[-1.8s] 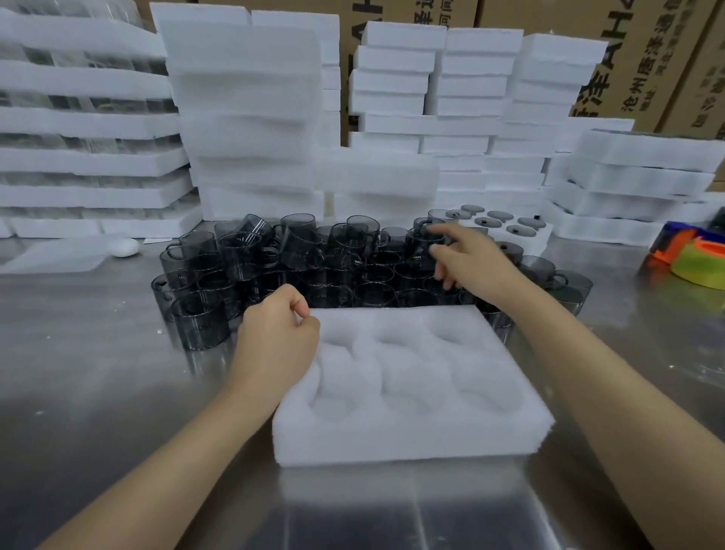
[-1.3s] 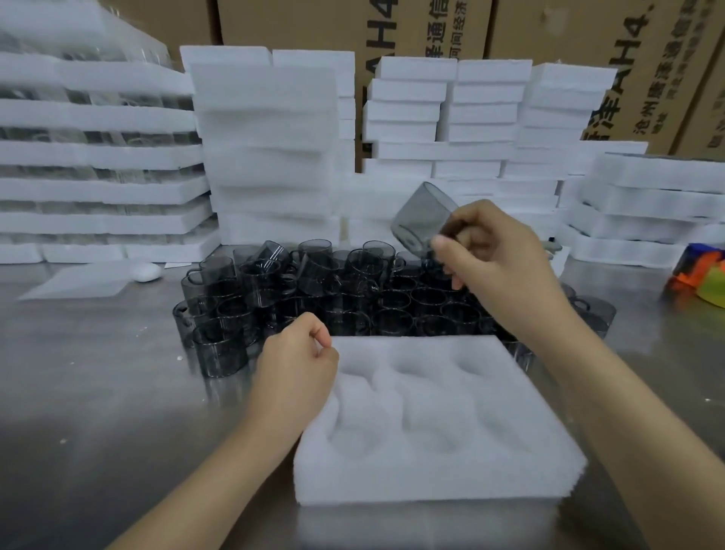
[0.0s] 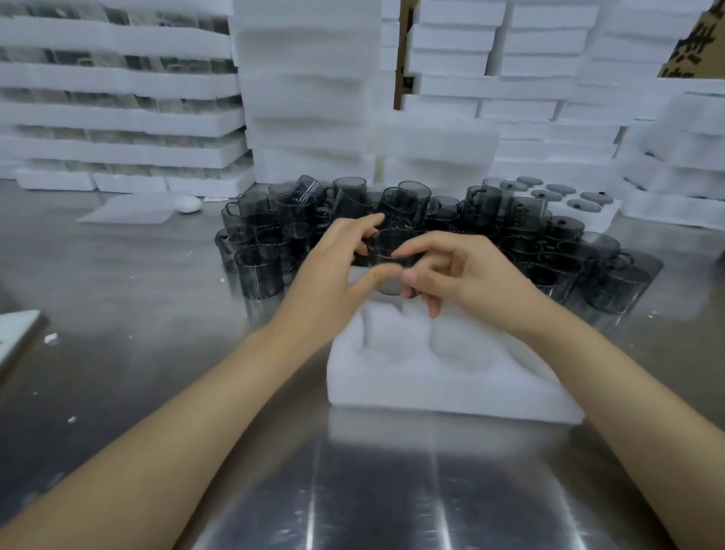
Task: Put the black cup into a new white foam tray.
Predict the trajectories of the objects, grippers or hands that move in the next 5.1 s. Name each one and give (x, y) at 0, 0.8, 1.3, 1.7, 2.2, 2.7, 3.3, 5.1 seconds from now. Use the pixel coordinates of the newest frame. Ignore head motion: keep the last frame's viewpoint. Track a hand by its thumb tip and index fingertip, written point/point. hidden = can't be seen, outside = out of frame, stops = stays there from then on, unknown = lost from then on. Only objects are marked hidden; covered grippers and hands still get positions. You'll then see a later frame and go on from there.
black glass cup: (393, 259) (386, 271) (386, 277) (385, 281) (385, 288) stops
left hand: (396, 259)/(383, 212) (362, 238)/(377, 237) (366, 239)/(382, 235) (364, 253)/(379, 240) (363, 266)/(385, 265) (360, 265)/(385, 269) (411, 284)/(382, 200) (375, 267)/(402, 205)
right hand: (398, 272)/(390, 256) (404, 279)/(396, 262) (406, 290)/(405, 280) (393, 304)/(392, 290) (497, 243)/(469, 226) (520, 264)/(496, 259) (455, 244)/(425, 238) unknown

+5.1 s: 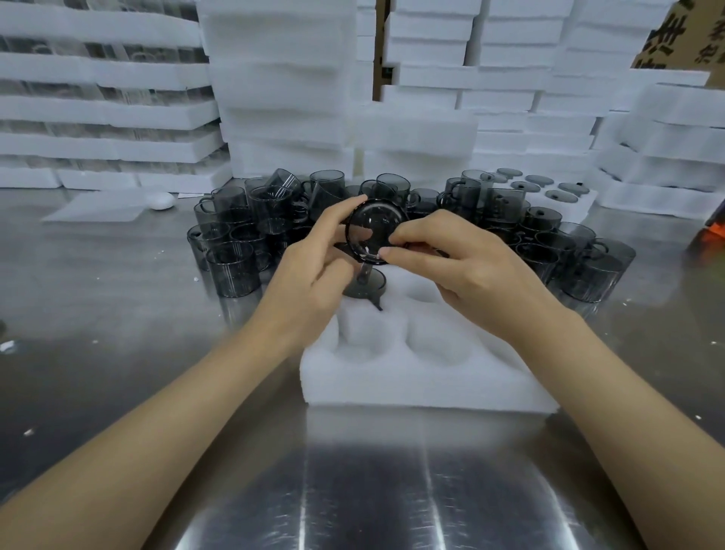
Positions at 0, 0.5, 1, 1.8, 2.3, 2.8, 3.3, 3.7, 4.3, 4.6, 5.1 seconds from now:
black glass cup: (375, 231) (324, 229) (367, 246) (427, 220) (432, 253) (418, 277) (417, 286) stops
black glass cup: hidden hidden hidden hidden (308, 272) (311, 270) (346, 253) (384, 233) (395, 233) (387, 238) (386, 264)
left hand: (349, 262)/(376, 198) (341, 243)/(345, 213) (352, 256)/(376, 204) (306, 247)/(339, 181) (270, 243)/(280, 253) (308, 276)/(308, 266) (294, 252)/(300, 253) (352, 256)/(366, 236) (389, 271)/(390, 177) (382, 273)/(387, 182) (375, 296)/(384, 281)

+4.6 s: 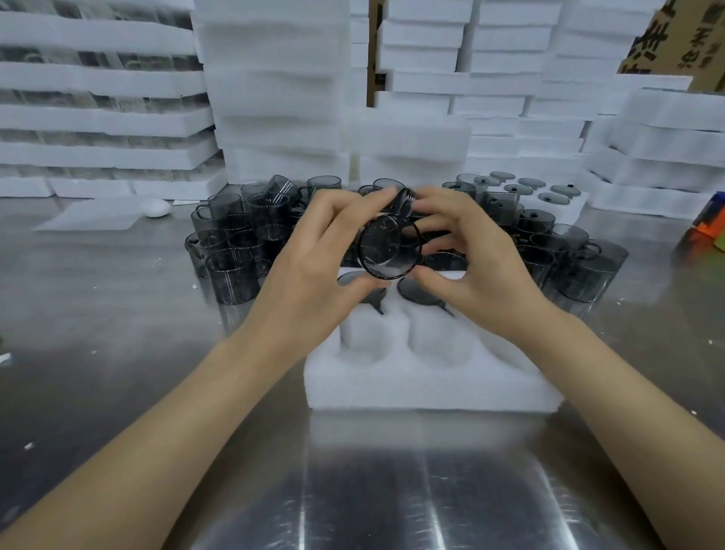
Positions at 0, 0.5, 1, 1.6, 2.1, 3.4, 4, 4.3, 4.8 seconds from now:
black glass cup: (389, 243) (387, 268) (392, 258) (393, 252) (400, 239) (487, 287) (481, 291) stops
black glass cup: (233, 276) (233, 276) (233, 276) (233, 276) (233, 276) hidden hidden hidden (327, 219)
left hand: (384, 277)/(388, 188) (376, 300)/(385, 284) (389, 290)/(382, 243) (397, 293)/(398, 219) (398, 280)/(395, 250) (290, 268)/(292, 239) (262, 270)/(236, 260) (251, 273)/(242, 262) (332, 246)/(321, 236)
right hand: (406, 263)/(412, 201) (396, 283)/(384, 228) (398, 276)/(394, 216) (405, 260)/(400, 205) (403, 269)/(405, 195) (503, 288)/(503, 292) (495, 308)/(495, 311) (493, 309)/(504, 317) (497, 309)/(497, 314)

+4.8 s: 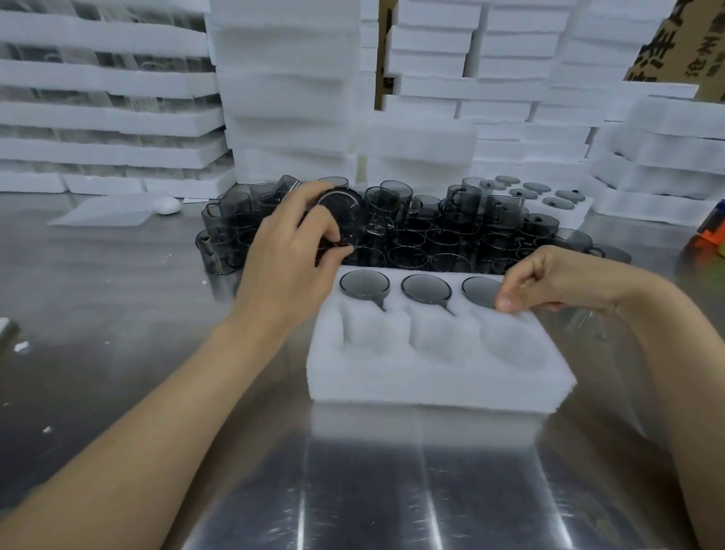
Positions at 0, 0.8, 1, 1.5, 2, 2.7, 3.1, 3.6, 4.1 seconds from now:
black glass cup: (338, 218) (366, 259) (378, 290) (381, 312) hidden hidden hidden hidden hidden
black glass cup: hidden hidden hidden hidden hidden hidden (534, 272) (503, 206) (438, 228)
left hand: (340, 245)/(330, 235) (397, 273)/(386, 226) (408, 287)/(399, 245) (424, 286)/(400, 250) (451, 324)/(417, 263) (448, 320)/(399, 270) (460, 355)/(409, 266) (456, 378)/(408, 269) (472, 315)/(394, 235)
right hand: (500, 310)/(500, 314) (499, 310)/(498, 313) (499, 310)/(495, 313) (499, 310)/(494, 313) (497, 309)/(495, 312) (491, 293)/(490, 301) (506, 285)/(507, 282) (513, 213)/(519, 217) (433, 249)/(439, 245)

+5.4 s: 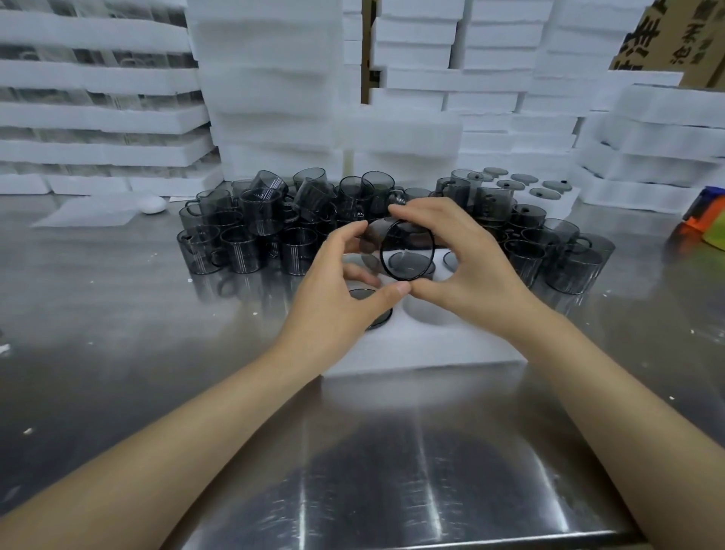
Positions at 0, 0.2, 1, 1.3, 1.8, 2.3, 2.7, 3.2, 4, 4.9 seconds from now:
black glass cup: (400, 248) (394, 245) (297, 195) (370, 224) (429, 277) (431, 294) (427, 305) stops
black glass cup: (299, 251) (299, 251) hidden hidden hidden hidden hidden (399, 241) (405, 249) (497, 290)
left hand: (410, 283)/(372, 219) (409, 281)/(370, 213) (308, 236)/(282, 160) (371, 266)/(349, 191) (314, 239)/(321, 226) (321, 258)/(323, 245) (314, 262)/(314, 235) (370, 233)/(389, 248) (380, 259)/(359, 267) (363, 242)/(367, 261)
right hand: (405, 278)/(390, 209) (397, 278)/(404, 212) (401, 266)/(383, 224) (393, 267)/(399, 207) (431, 293)/(400, 242) (434, 324)/(401, 277) (431, 330)/(395, 299) (398, 277)/(403, 178) (388, 284)/(392, 195) (483, 303)/(457, 258)

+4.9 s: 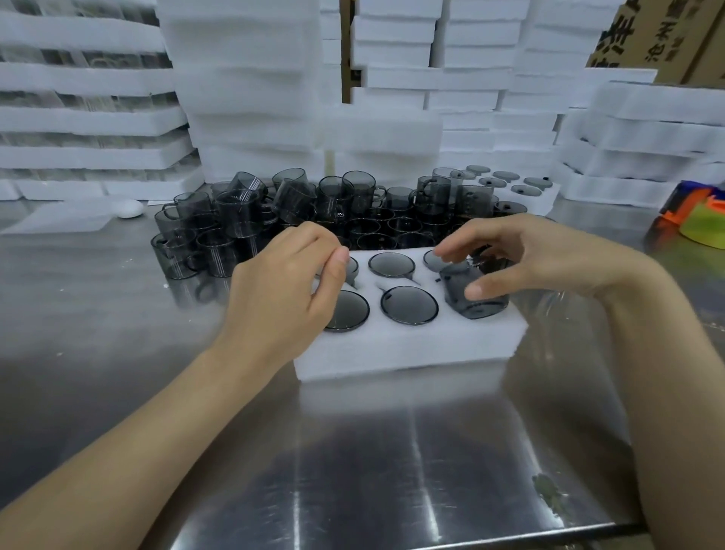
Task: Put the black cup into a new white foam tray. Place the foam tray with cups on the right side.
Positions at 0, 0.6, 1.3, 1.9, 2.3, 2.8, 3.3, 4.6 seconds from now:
white foam tray: (408, 312) (408, 312) (408, 312) (408, 312) (408, 312) (417, 292) (552, 124) (712, 112)
black glass cup: (343, 268) (343, 268) (343, 268) (343, 268) (343, 268) (341, 242) hidden hidden
black glass cup: (391, 265) (391, 265) (391, 265) (391, 265) (391, 265) (408, 240) hidden hidden
black glass cup: (439, 261) (439, 261) (439, 261) (439, 261) (446, 253) (458, 239) hidden hidden
black glass cup: (346, 311) (346, 311) (346, 311) (346, 311) (346, 311) (370, 259) hidden hidden
black glass cup: (409, 305) (409, 305) (409, 305) (409, 305) (409, 305) (442, 251) hidden hidden
black glass cup: (472, 288) (472, 294) (470, 295) (472, 301) (462, 299) hidden hidden hidden
left hand: (336, 242)/(343, 262) (339, 251)/(343, 275) (342, 255)/(346, 282) (297, 241)/(278, 296) (294, 245)/(271, 305) (286, 257)/(272, 300) (313, 246)/(287, 293) (263, 230)/(280, 261)
right hand: (460, 301)/(433, 256) (480, 317)/(459, 295) (474, 328)/(485, 316) (448, 311)/(436, 298) (394, 329)/(405, 312) (451, 294)/(432, 257) (540, 102)/(536, 83) (432, 240)/(411, 180)

